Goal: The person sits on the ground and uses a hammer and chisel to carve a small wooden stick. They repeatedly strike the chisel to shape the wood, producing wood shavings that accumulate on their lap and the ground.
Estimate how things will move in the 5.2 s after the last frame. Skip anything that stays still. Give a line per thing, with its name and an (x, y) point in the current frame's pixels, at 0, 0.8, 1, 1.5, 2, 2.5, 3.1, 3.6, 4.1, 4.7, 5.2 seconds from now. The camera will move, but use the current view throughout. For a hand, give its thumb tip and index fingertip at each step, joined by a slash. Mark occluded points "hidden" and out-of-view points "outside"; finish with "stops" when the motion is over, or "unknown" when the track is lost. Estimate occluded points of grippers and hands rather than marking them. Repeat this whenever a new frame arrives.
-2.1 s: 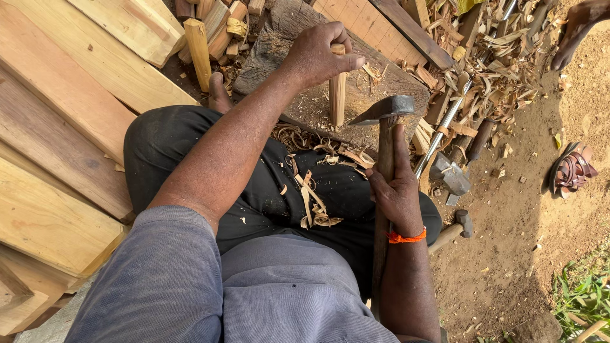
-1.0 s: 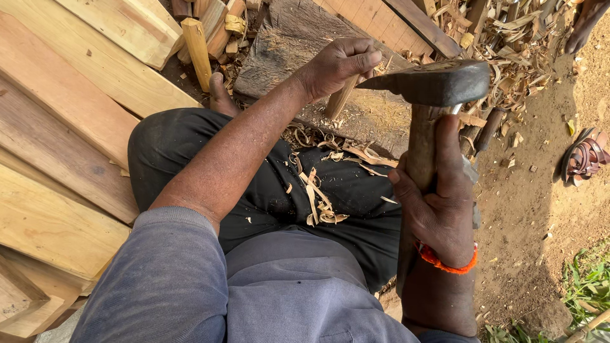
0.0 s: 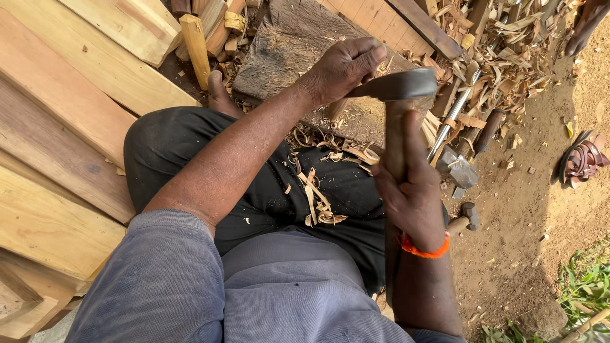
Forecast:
small pale wooden stick: (339, 105) (341, 93) (344, 91) (339, 92) (348, 91) (331, 13) (351, 60) (355, 72) (363, 76) (356, 84) (351, 96)
steel adze with wooden handle: (397, 148) (400, 150) (382, 147) (369, 149) (411, 173) (408, 161) (402, 158) (566, 185) (417, 146) (377, 148) (546, 293)
left hand: (376, 50)/(372, 69) (377, 51)/(372, 65) (376, 54)/(362, 73) (378, 58)/(360, 79) (369, 65)/(351, 58) (344, 12)/(355, 8) (367, 18)/(363, 29) (390, 34)/(374, 34) outside/(371, 27) (376, 10)/(363, 36) (397, 36)/(373, 47)
right hand: (377, 172)/(411, 114) (378, 179)/(415, 124) (365, 172)/(395, 114) (358, 174)/(382, 116) (395, 188)/(429, 142) (386, 194)/(423, 154) (386, 195)/(415, 150) (463, 211)/(567, 174) (390, 182)/(434, 133) (366, 187)/(386, 143) (507, 237)/outside

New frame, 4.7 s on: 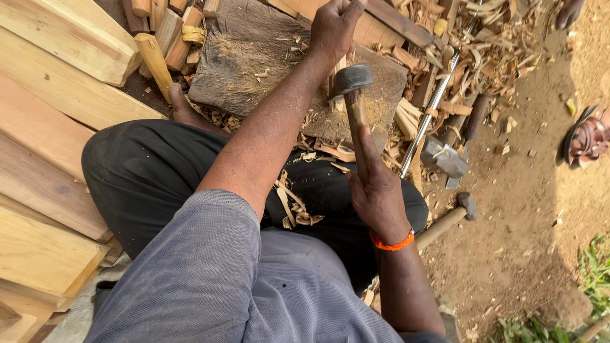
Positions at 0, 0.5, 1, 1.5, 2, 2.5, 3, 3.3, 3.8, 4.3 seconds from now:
small pale wooden stick: (338, 69) (334, 81) (341, 70) (336, 74) (335, 64) (339, 78) (335, 66) (334, 66) (337, 69) (338, 71)
steel adze with wooden handle: (358, 131) (530, 267) (381, 131) (447, 138) (546, 162) (380, 136) (567, 215) (370, 126) (381, 130) (373, 135)
left hand: outside/(340, 18) (372, 13)/(350, 28) outside (363, 0)/(353, 17) outside/(355, 8) outside/(354, 13) (371, 0)/outside (367, 9)/(353, 12) (371, 15)/(357, 13) (372, 18)/(359, 13)
right hand: (352, 172)/(365, 126) (491, 212)/(602, 180) (363, 173)/(395, 122) (368, 182)/(401, 132) (445, 197)/(536, 156) (358, 169)/(389, 120) (463, 183)/(480, 189) (362, 175)/(391, 127) (379, 172)/(421, 122) (365, 177)/(389, 146)

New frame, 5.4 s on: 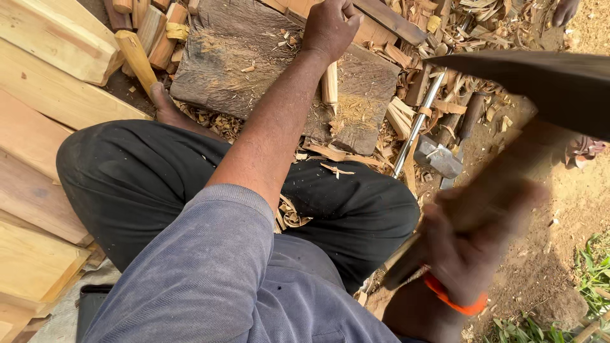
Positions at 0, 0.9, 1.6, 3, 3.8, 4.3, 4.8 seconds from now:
small pale wooden stick: (330, 74) (334, 80) (334, 82) (327, 97) (337, 90) (339, 92) (336, 85)
steel adze with wooden handle: (510, 167) (375, 145) (372, 142) (394, 147) (385, 142) stops
left hand: (360, 18)/(351, 24) (361, 34)/(354, 30) (350, 50)/(350, 43) (334, 66)/(322, 40) (347, 54)/(346, 20) (345, 52)/(342, 21) (345, 52)/(344, 16)
right hand: (416, 200)/(499, 173) (364, 185)/(393, 139) (358, 185)/(386, 136) (375, 184)/(409, 141) (367, 184)/(403, 135) (374, 185)/(413, 139) (368, 183)/(404, 136)

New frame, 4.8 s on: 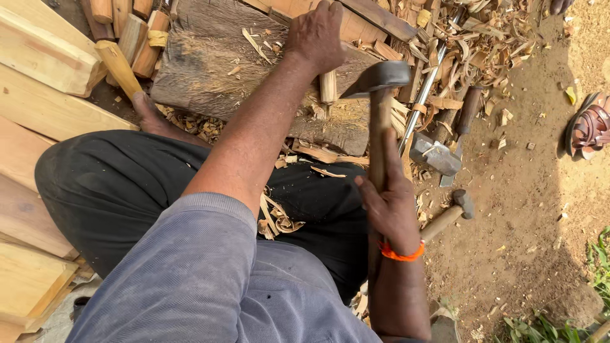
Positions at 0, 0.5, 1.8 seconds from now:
small pale wooden stick: (328, 80) (326, 81) (346, 86)
steel adze with wooden handle: (379, 136) (397, 139) (465, 150)
left hand: (336, 45)/(333, 7) (331, 43)/(331, 29) (349, 101)/(347, 86)
right hand: (360, 182)/(396, 132) (372, 185)/(414, 139) (448, 182)/(483, 144)

